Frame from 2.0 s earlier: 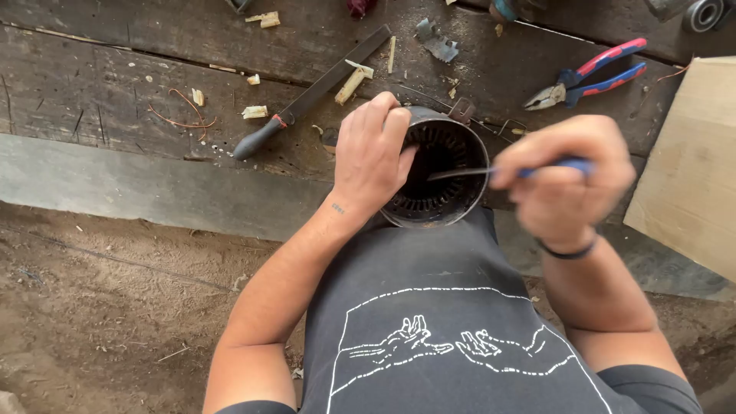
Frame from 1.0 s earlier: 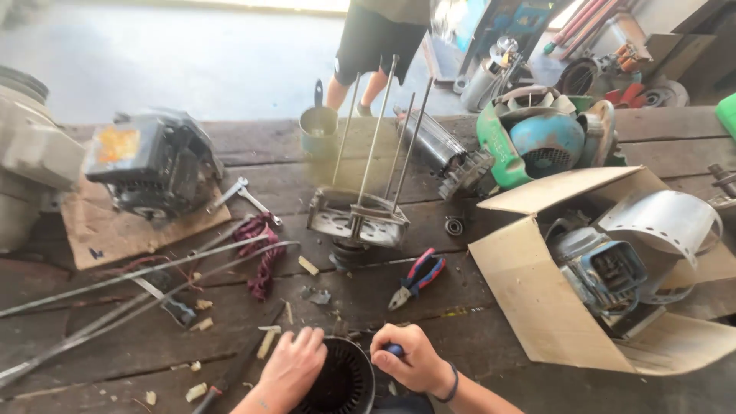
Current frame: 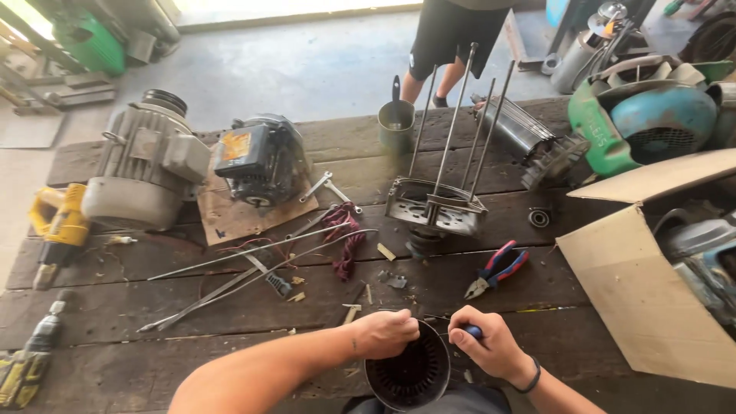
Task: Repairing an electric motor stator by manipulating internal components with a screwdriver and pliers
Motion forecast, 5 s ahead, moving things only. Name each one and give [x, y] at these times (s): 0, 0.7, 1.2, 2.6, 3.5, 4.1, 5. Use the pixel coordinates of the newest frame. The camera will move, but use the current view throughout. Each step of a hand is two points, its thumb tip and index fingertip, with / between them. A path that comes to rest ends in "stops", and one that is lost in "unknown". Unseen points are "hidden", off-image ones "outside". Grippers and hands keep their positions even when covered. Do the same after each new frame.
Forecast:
blue-handled screwdriver: [467, 331] [471, 333] [433, 334] [411, 337] [353, 330] [346, 331] [322, 343]
cylindrical motor stator: [407, 363] [407, 363] [407, 363] [411, 361] [404, 362] [419, 360] [427, 361]
yellowish insulation strip: hidden hidden [312, 335] [328, 338] stops
left hand: [400, 343]/[397, 340] [406, 333]/[402, 332] [302, 346]/[288, 334] [369, 345]/[376, 340] [363, 335]/[372, 339] [378, 342]/[378, 348] [382, 349]/[381, 340]
right hand: [452, 330]/[453, 335] [458, 335]/[456, 334] [441, 337]/[441, 338] [415, 353]/[416, 349] [357, 335]/[337, 330] [352, 337]/[324, 333] [313, 352]/[322, 343]

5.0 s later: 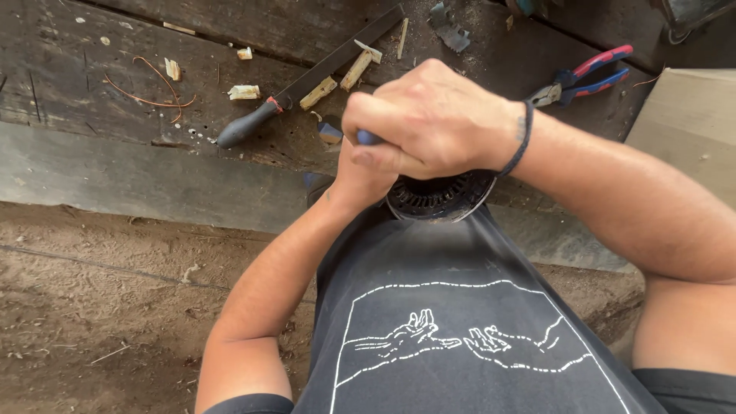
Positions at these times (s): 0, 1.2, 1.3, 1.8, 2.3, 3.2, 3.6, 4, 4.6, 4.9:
blue-handled screwdriver: [368, 138] [611, 180] [588, 193] [551, 229] [565, 260] [588, 210] [497, 211] [479, 217] [476, 197] [469, 195]
cylindrical motor stator: [440, 166] [472, 166] [477, 170] [451, 168] [446, 168] [452, 175] [460, 167] [515, 160] [482, 147] [485, 143]
left hand: [414, 148]/[407, 129] [427, 130]/[440, 103] [439, 122]/[453, 96] [418, 120]/[444, 95] [408, 118]/[435, 92] [415, 117]/[432, 90] [403, 129]/[441, 93] [434, 142]/[466, 134] [428, 168]/[448, 164] [430, 162]/[451, 161]
right hand: [356, 155]/[360, 131] [645, 190]/[576, 182] [601, 201]/[549, 196] [539, 235]/[528, 221] [557, 266]/[545, 255] [591, 218]/[588, 197] [493, 231]/[513, 235] [473, 233]/[478, 226] [462, 218]/[474, 209] [457, 216]/[467, 210]

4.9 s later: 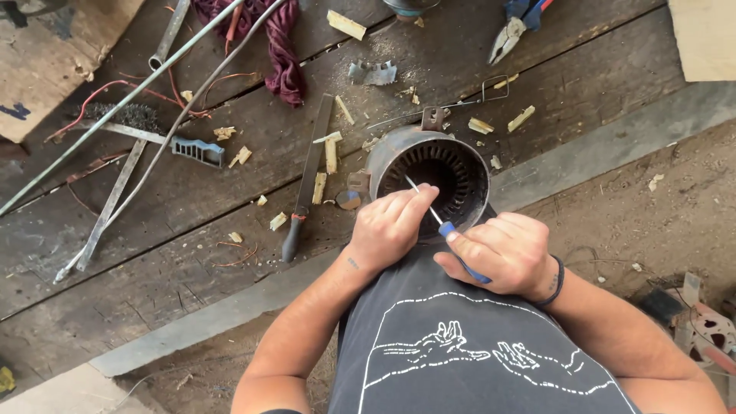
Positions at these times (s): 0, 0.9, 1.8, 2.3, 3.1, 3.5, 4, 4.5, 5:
blue-handled screwdriver: [446, 229] [441, 235] [436, 232] [437, 231] [414, 197] [453, 234] [451, 227] [449, 223] [423, 192]
left hand: [416, 206]/[435, 190] [412, 209]/[432, 198] [410, 205]/[428, 196] [412, 206]/[428, 198] [390, 219]/[396, 217] [417, 217]/[431, 192] [424, 213]/[433, 185] [425, 214]/[432, 180] [422, 240]/[427, 240]
right hand: [443, 255]/[453, 240] [437, 259]/[447, 249] [433, 244]/[439, 246] [433, 248]/[441, 248] [399, 185]/[417, 194] [455, 250]/[460, 247] [452, 249]/[458, 244] [452, 241]/[456, 238] [405, 190]/[420, 193]

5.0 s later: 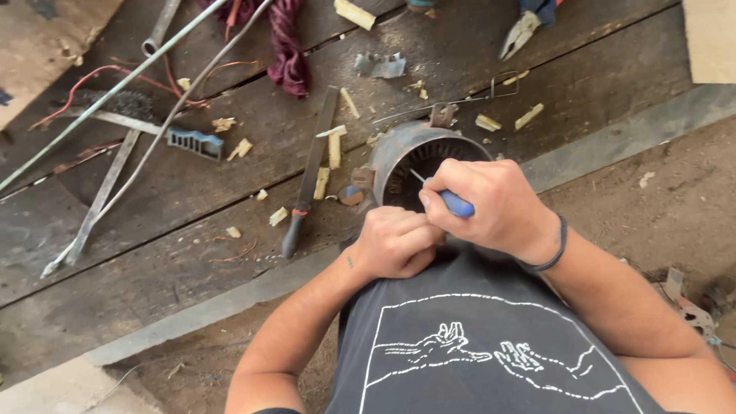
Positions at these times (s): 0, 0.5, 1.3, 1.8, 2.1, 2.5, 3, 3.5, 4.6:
blue-handled screwdriver: [440, 192] [433, 188] [477, 211] [478, 207] [468, 213] [475, 210] [469, 202] [419, 185] [475, 231]
cylindrical motor stator: [432, 179] [430, 182] [439, 182] [438, 183] [438, 182] [440, 185] [439, 184] [435, 184] [418, 161]
left hand: [435, 240]/[439, 241] [429, 233]/[444, 232] [409, 183]/[405, 125] [405, 183]/[400, 162] [405, 183]/[400, 160] [409, 181]/[416, 145] [413, 181]/[424, 152] [411, 187]/[410, 120] [397, 168]/[397, 120]
right hand: [423, 189]/[438, 192] [420, 189]/[432, 188] [484, 227]/[487, 218] [487, 219]/[492, 216] [475, 227]/[475, 227] [481, 223]/[481, 223] [469, 214]/[474, 218] [404, 177]/[416, 174] [460, 227]/[454, 226]

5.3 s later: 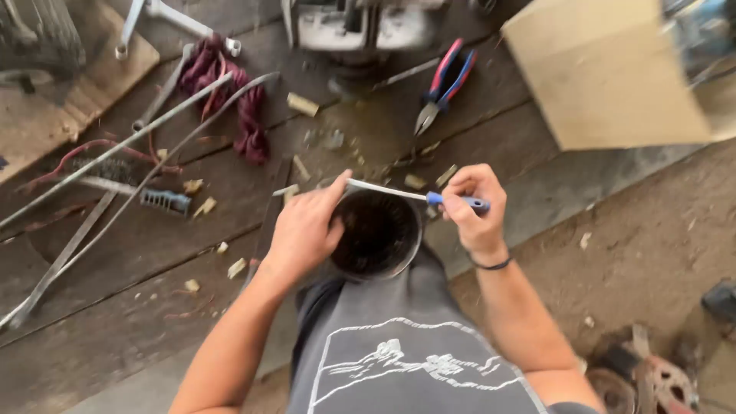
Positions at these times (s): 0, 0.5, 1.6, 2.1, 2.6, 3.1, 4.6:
blue-handled screwdriver: [431, 198] [409, 221] [379, 179] [317, 194] [337, 203] [399, 222] [422, 228]
left hand: [334, 218]/[345, 172] [345, 228]/[346, 186] [358, 236]/[342, 184] [350, 229]/[345, 210] [348, 227]/[339, 190] [353, 238]/[355, 201] [369, 265]/[364, 256]
right hand: [447, 196]/[453, 184] [430, 226]/[441, 223] [401, 164]/[415, 177] [335, 207]/[344, 199] [345, 213]/[375, 223] [399, 243]/[407, 248] [461, 79]/[441, 68]

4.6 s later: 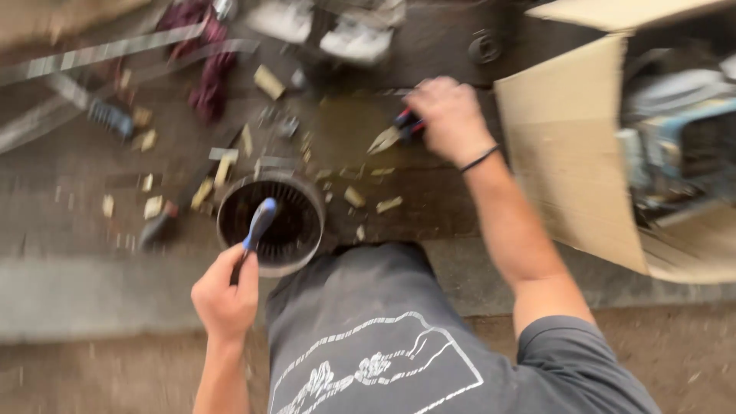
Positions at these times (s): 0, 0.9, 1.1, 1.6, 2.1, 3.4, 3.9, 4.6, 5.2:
blue-handled screwdriver: [255, 232] [139, 183] stops
red and blue pliers: [408, 124] [249, 183] [164, 212] [196, 204] [191, 207] [205, 203] [193, 207] [190, 209] [187, 189]
left hand: [248, 258]/[248, 247] [181, 215]/[148, 185] [219, 219]/[209, 183] [244, 207]/[237, 190] [240, 209]/[233, 195] [248, 205]/[239, 193] [248, 204]/[237, 189] [247, 206]/[237, 193] [234, 200]/[233, 194]
right hand: [430, 122]/[412, 104] [285, 189]/[276, 120] [203, 223]/[153, 163] [221, 214]/[177, 184] [209, 223]/[170, 200] [235, 208]/[179, 175] [217, 211]/[168, 189] [187, 210]/[183, 215] [211, 194]/[209, 177]

